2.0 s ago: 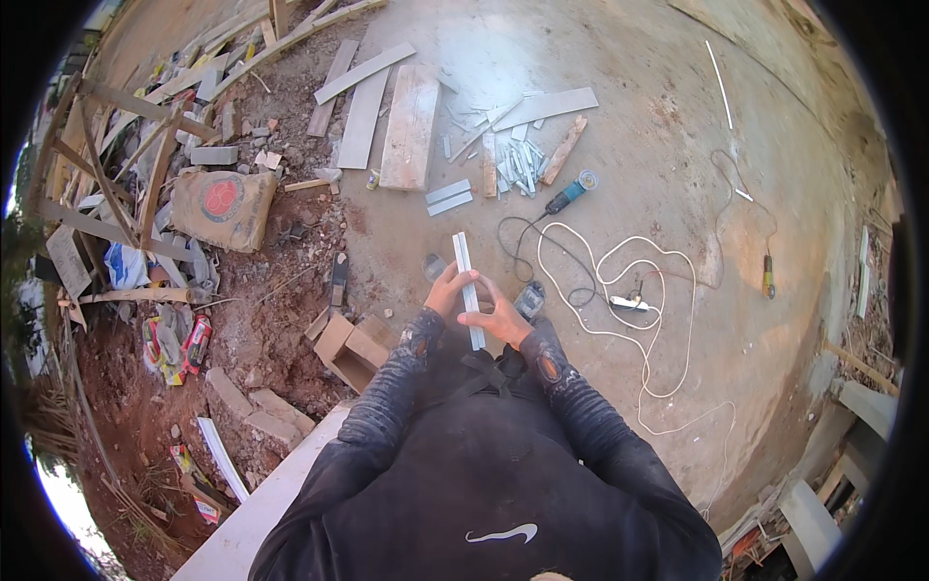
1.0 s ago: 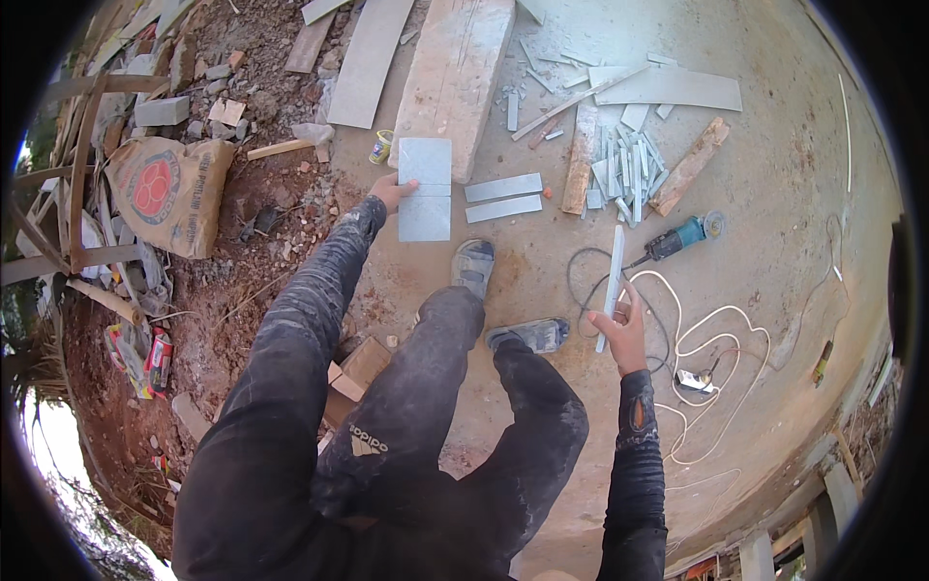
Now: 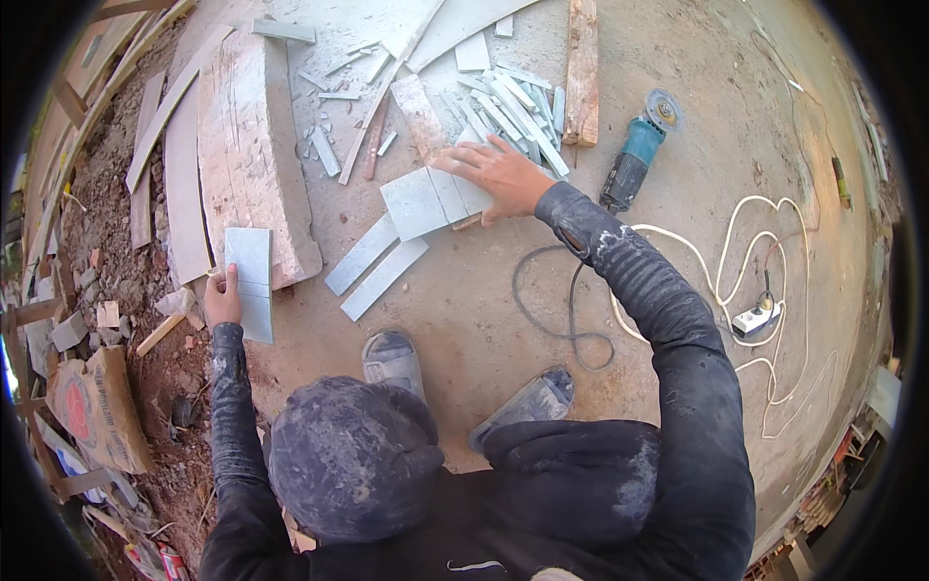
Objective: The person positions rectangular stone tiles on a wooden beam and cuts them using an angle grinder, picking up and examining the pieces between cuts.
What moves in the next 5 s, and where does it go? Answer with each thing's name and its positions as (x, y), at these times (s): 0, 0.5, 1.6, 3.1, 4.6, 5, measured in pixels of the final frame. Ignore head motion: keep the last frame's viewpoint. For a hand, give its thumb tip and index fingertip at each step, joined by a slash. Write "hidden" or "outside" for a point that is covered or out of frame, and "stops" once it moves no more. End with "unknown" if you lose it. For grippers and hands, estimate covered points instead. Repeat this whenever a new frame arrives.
marked rectangular stone tile: (437, 198) (448, 192) (414, 194) (459, 164) stops
small stone tile offcut: hidden (469, 140) (491, 152) (565, 206) (598, 227) (598, 227)
left hand: (233, 265)/(229, 277) (241, 267)/(218, 274) (356, 212)/(362, 203) (403, 167)/(413, 166) (392, 180)/(394, 175) (397, 175)/(400, 170)
right hand: (489, 218)/(436, 162) (500, 134)/(514, 123) (513, 172)/(522, 153) (578, 185)/(584, 188) (511, 166)/(517, 163) (516, 167)/(520, 170)

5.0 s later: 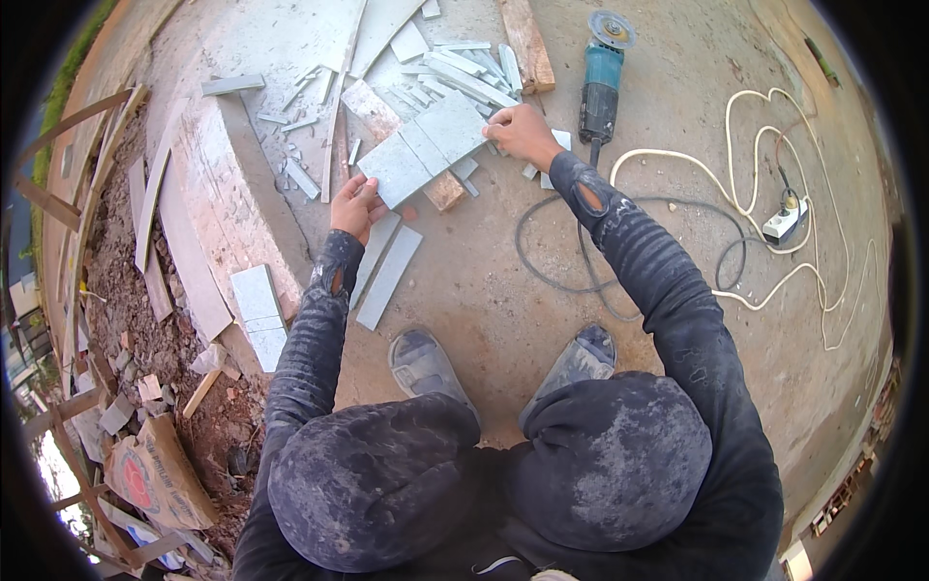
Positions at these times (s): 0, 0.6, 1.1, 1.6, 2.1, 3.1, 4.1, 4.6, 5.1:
marked rectangular stone tile: (422, 150) (423, 149) (426, 147) (426, 147) (426, 147) (426, 147) (432, 136) (426, 130) (416, 122)
teal angle grinder: (602, 78) (602, 78) (600, 77) (620, 88) (572, 152) (549, 146) (483, 118) (395, 173) (390, 166)
left hand: (373, 178)/(376, 173) (373, 177)/(379, 174) (334, 192)/(335, 192) (437, 205)/(440, 200) (550, 250)/(535, 219) (538, 250)/(524, 234) (389, 166)/(373, 171) (385, 168)/(389, 156) (371, 170)/(381, 156)
right hand: (484, 132)/(490, 134) (485, 131)/(492, 135) (563, 123)/(617, 107) (607, 107)/(603, 111) (543, 204)/(548, 177) (523, 196)/(532, 175) (492, 181)/(503, 162) (404, 220)/(427, 190) (397, 215)/(424, 183)

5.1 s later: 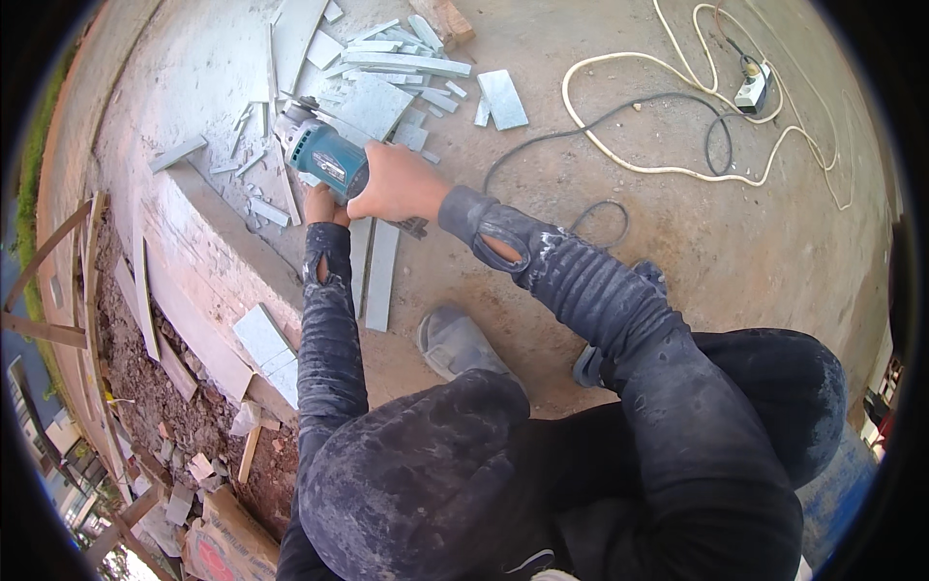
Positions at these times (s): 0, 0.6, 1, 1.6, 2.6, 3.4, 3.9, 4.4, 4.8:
right hand: (360, 206)/(378, 168) (353, 207)/(370, 167) (367, 206)/(382, 167) (364, 195)/(379, 157) (365, 194)/(381, 159) (363, 194)/(378, 165) (363, 197)/(381, 169) (373, 199)/(387, 172) (378, 201)/(394, 173)

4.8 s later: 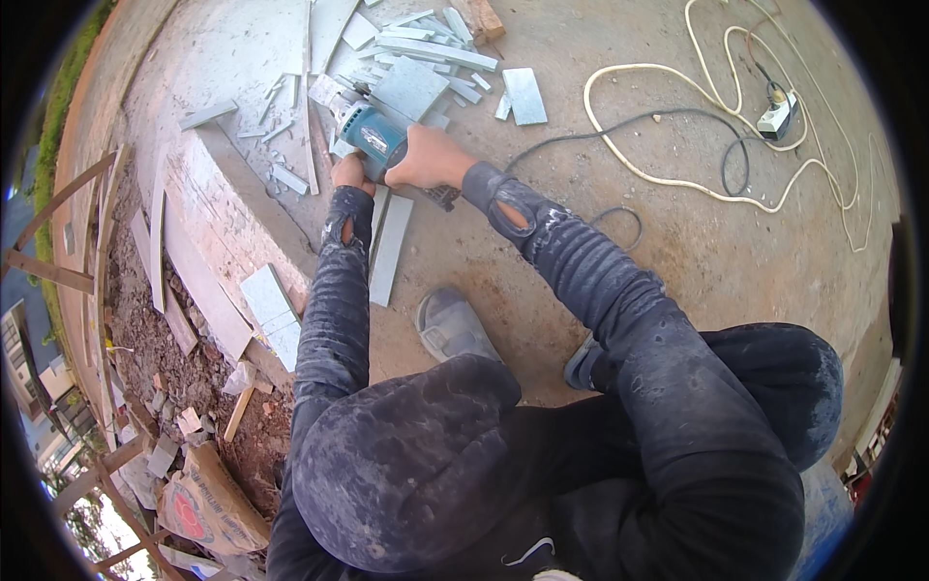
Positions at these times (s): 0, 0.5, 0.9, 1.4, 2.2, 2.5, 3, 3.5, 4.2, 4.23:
teal angle grinder: (380, 141) (388, 146) (397, 152) (407, 160) (429, 172) stops
right hand: (397, 179)/(416, 155) (405, 186)/(422, 159) (413, 193)/(431, 168) (426, 203)/(443, 171) (448, 214)/(461, 185) (452, 216)/(463, 188) (454, 214)/(463, 186) (454, 214)/(464, 188) (451, 210)/(460, 182) (450, 210)/(459, 182)

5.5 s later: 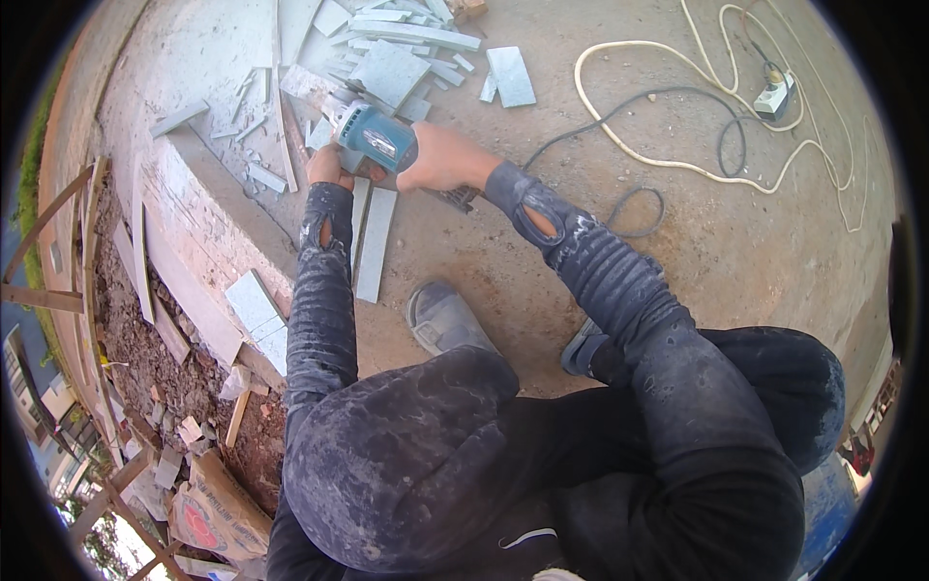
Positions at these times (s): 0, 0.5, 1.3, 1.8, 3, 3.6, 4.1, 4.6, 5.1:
teal angle grinder: (386, 142) (380, 136) (348, 118) (349, 115) (357, 117) (360, 119) (363, 122) stops
right hand: (406, 186)/(418, 149) (396, 175)/(410, 147) (373, 162)/(391, 148) (370, 153)/(386, 142) (376, 161)/(394, 154) (381, 168)/(400, 152) (382, 171)/(400, 157) (386, 176)/(407, 155) (387, 176)/(409, 155)

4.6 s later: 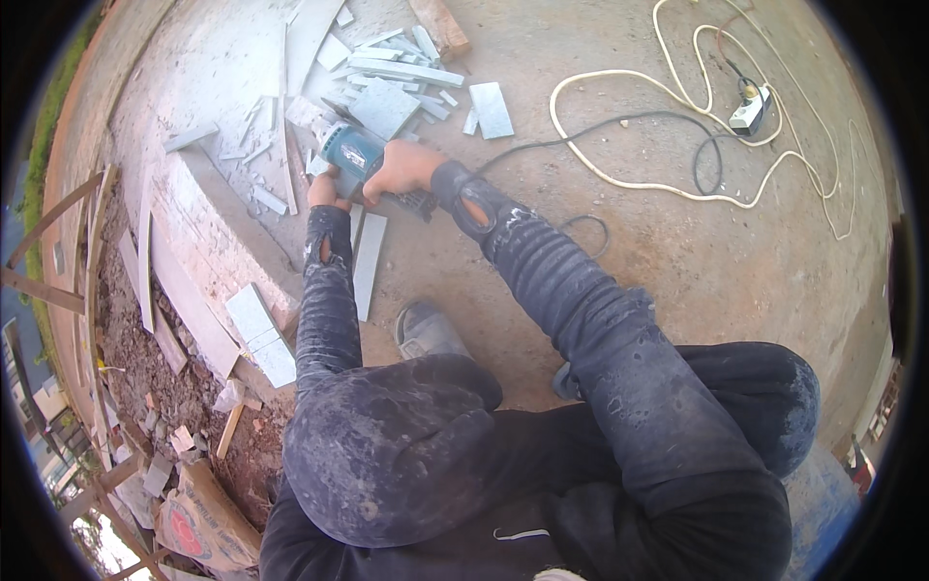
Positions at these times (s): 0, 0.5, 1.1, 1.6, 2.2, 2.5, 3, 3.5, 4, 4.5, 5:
teal angle grinder: (361, 157) (362, 157) (367, 160) (366, 161) (372, 167) (372, 166) (380, 171) (382, 170) (389, 176) (396, 180) (396, 178)
right hand: (377, 201)/(397, 184) (378, 202)/(399, 184) (381, 203)/(400, 186) (380, 203)/(400, 187) (391, 208)/(409, 190) (390, 206)/(407, 188) (400, 213)/(416, 196) (401, 212)/(415, 196) (409, 217)/(421, 192) stops

